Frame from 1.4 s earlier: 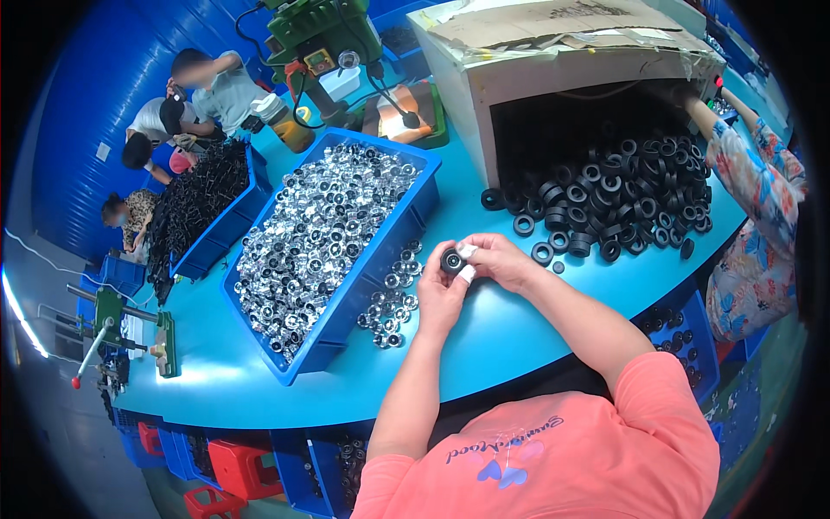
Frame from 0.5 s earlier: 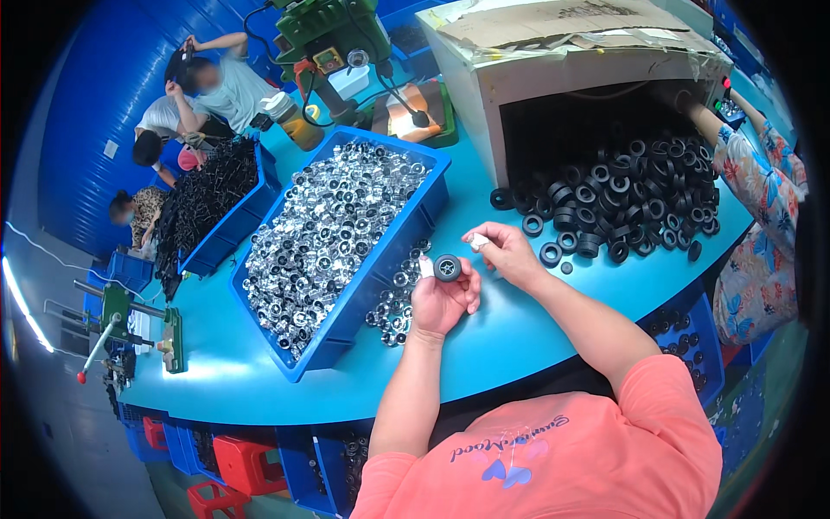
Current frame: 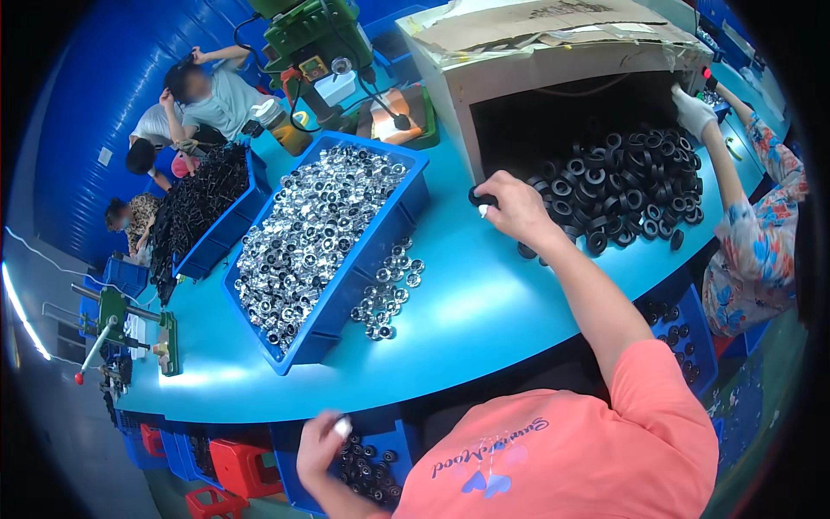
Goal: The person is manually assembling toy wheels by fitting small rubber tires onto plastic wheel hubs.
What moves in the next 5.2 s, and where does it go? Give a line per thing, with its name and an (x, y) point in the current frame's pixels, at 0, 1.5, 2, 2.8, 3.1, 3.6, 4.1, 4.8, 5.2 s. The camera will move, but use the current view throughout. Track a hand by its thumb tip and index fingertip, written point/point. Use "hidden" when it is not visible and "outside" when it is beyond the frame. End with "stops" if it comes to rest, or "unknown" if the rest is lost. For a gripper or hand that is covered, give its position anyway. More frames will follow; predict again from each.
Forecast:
black rubber tire: (481, 196) (414, 288) (414, 288) (413, 283) (420, 278) (423, 283) stops
left hand: (344, 425)/(339, 419) (436, 296)/(416, 269) (435, 296)/(416, 270) (432, 294)/(409, 264) (430, 294)/(412, 266) (435, 297)/(415, 270) stops
right hand: (489, 208)/(481, 194) (435, 272)/(425, 257) (439, 284)/(426, 266) (432, 293)/(422, 276) (437, 289)/(424, 273) (438, 292)/(419, 276) stops

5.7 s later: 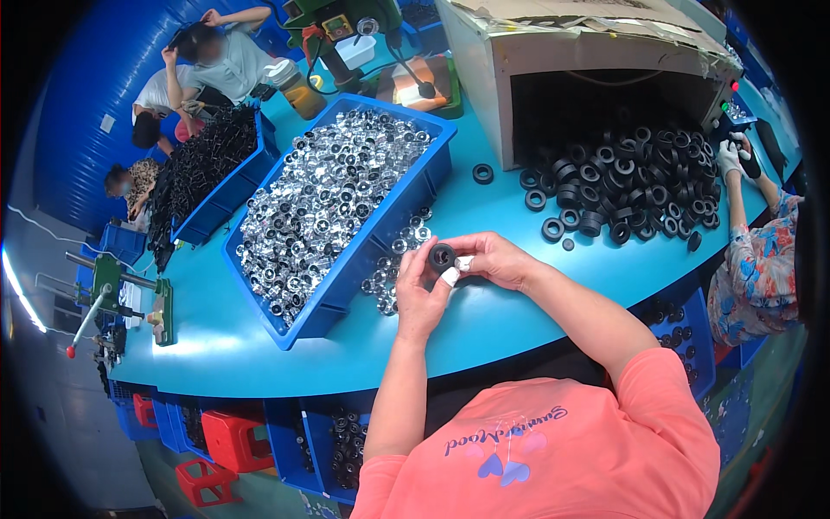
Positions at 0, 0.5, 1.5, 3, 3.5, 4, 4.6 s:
black rubber tire: (442, 257) (439, 257) (430, 254) (427, 262) (428, 259) (423, 263) (445, 262)
chrome wheel hub: hidden hidden (453, 242) hidden hidden hidden (445, 262)
left hand: (453, 271)/(435, 241) (449, 270)/(432, 242) (418, 263)/(426, 237) (428, 263)/(428, 254) (425, 261)/(430, 245) (422, 261)/(425, 244) (454, 270)/(440, 239)
right hand: (456, 269)/(434, 248) (454, 266)/(437, 245) (452, 257)/(449, 237) (437, 267)/(429, 265) (439, 263)/(432, 260) (436, 269)/(428, 257) (449, 256)/(442, 255)

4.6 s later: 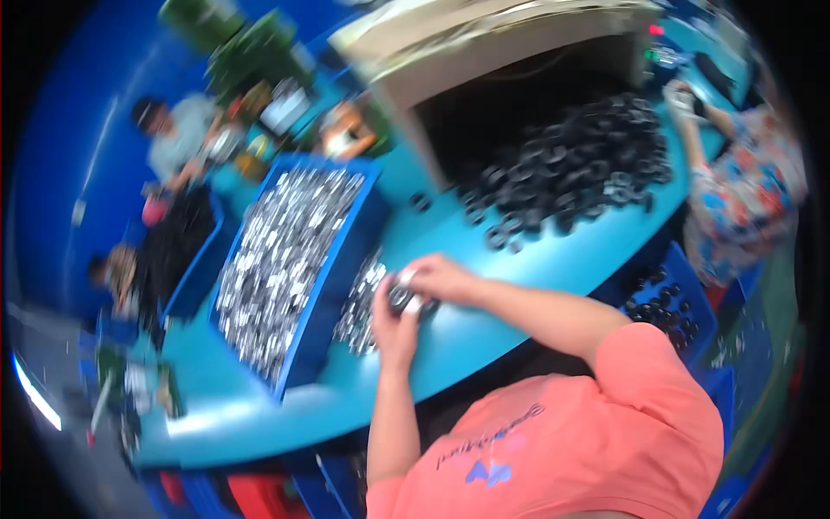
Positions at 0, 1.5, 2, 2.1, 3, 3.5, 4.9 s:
black rubber tire: (420, 202) (420, 202) (420, 202) (420, 202) (420, 202) (420, 202) (388, 276)
left hand: (411, 301)/(391, 276) (415, 299)/(400, 278) (413, 299)/(402, 278) (412, 302)/(403, 280) (417, 293)/(395, 273) (417, 295)/(399, 274) (375, 324)/(387, 303)
right hand: (402, 290)/(397, 290) (408, 289)/(397, 283) (401, 292)/(398, 282) (400, 292)/(396, 283) (406, 281)/(403, 281) (413, 284)/(401, 281) (397, 281)/(386, 257)

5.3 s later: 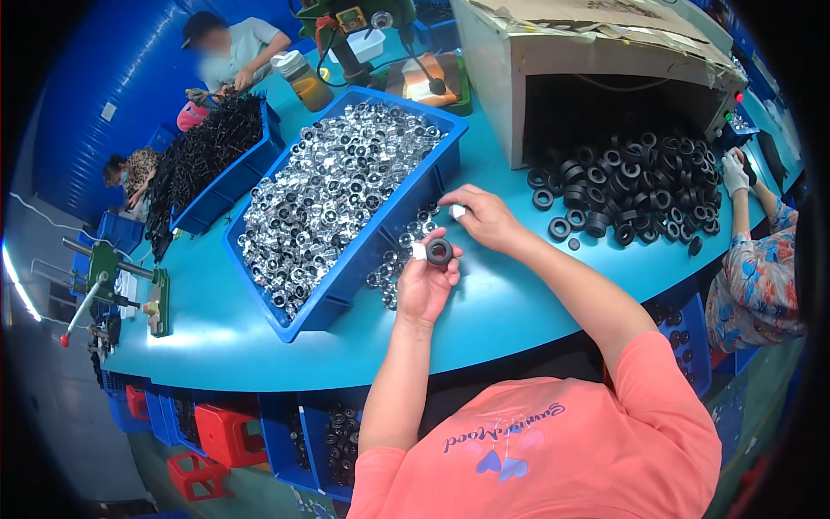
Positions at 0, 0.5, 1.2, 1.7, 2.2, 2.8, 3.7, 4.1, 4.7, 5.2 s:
black rubber tire: (438, 252) (441, 256) (436, 251) (442, 249) (439, 252) (440, 253) (452, 242) (459, 243) (461, 250) (463, 252)
chrome wheel hub: hidden (453, 220) (461, 241) (455, 249) hidden hidden hidden hidden hidden hidden
left hand: (418, 244)/(442, 231) (417, 247)/(443, 236) (411, 249)/(434, 247) (432, 248)/(440, 235) (444, 252)/(438, 237) (437, 252)/(440, 239) (445, 252)/(445, 229) (466, 260)/(453, 229) stops
right hand: (456, 221)/(440, 206) (459, 230)/(450, 215) (464, 257)/(456, 232) (462, 259)/(458, 243) (457, 254)/(449, 235) (445, 264)/(440, 245) (457, 246)/(449, 233) (456, 242)/(453, 238) (459, 253)/(456, 244) (460, 249)/(456, 243)

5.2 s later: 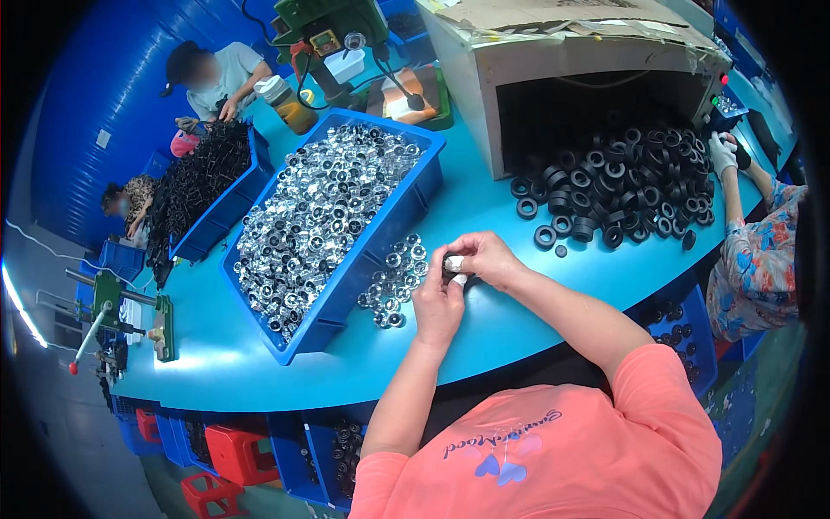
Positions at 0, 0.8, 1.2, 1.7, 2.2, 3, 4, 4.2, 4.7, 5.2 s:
black rubber tire: (451, 267) (445, 266) (336, 437) hidden hidden hidden hidden hidden hidden hidden
chrome wheel hub: hidden (445, 266) (336, 437) hidden hidden hidden hidden hidden hidden hidden
handful of black rubber tires: hidden hidden hidden hidden hidden hidden hidden hidden (490, 224) (477, 247)
left hand: (455, 278)/(445, 248) (458, 278)/(442, 255) (368, 383)/(354, 361) (496, 344)/(503, 315) (521, 310)/(529, 294) (524, 309)/(530, 295) (513, 300)/(519, 287) (518, 296)/(525, 281) (463, 243)/(460, 226) (453, 245)/(447, 228)
right hand: (448, 264)/(444, 258) (450, 248)/(440, 255) (449, 246)/(437, 248) (516, 124)/(508, 116) (480, 51)/(482, 44) (481, 58)/(482, 50) (472, 76)/(467, 67) (499, 98)/(494, 88) (493, 239)/(484, 216) (482, 267)/(468, 240)

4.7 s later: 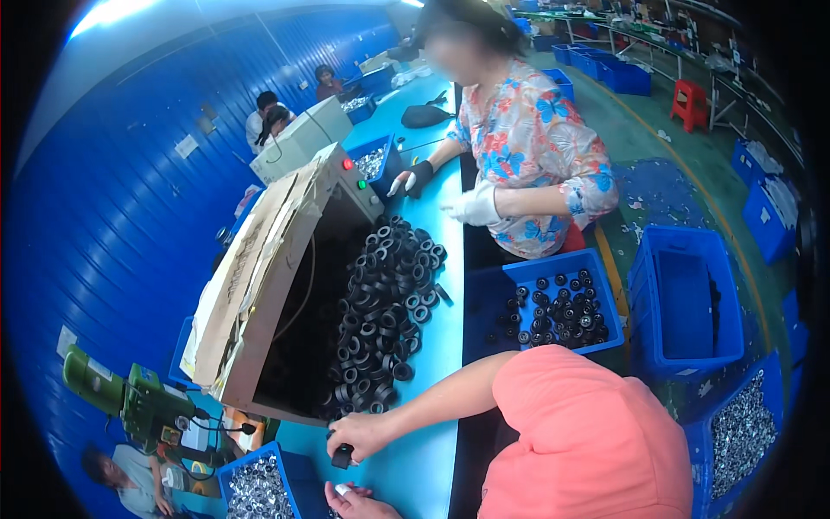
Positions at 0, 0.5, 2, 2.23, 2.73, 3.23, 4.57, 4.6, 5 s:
handful of black rubber tires: (341, 453) (361, 464) (367, 450) stops
left hand: (353, 471)/(342, 465) (349, 477)/(338, 473) (357, 476)/(345, 470) (359, 473)/(338, 468) (413, 415)/(404, 395) (383, 443)/(367, 429) (338, 492)/(322, 488) (339, 491)/(324, 486) (344, 486)/(328, 482)
right hand: (355, 456)/(336, 452) (378, 468)/(352, 467) (341, 384)/(318, 374) (319, 376)/(309, 364) (353, 380)/(340, 376) (348, 365)/(327, 364) (415, 468)/(457, 499) (424, 474)/(462, 504) (353, 440)/(341, 441)

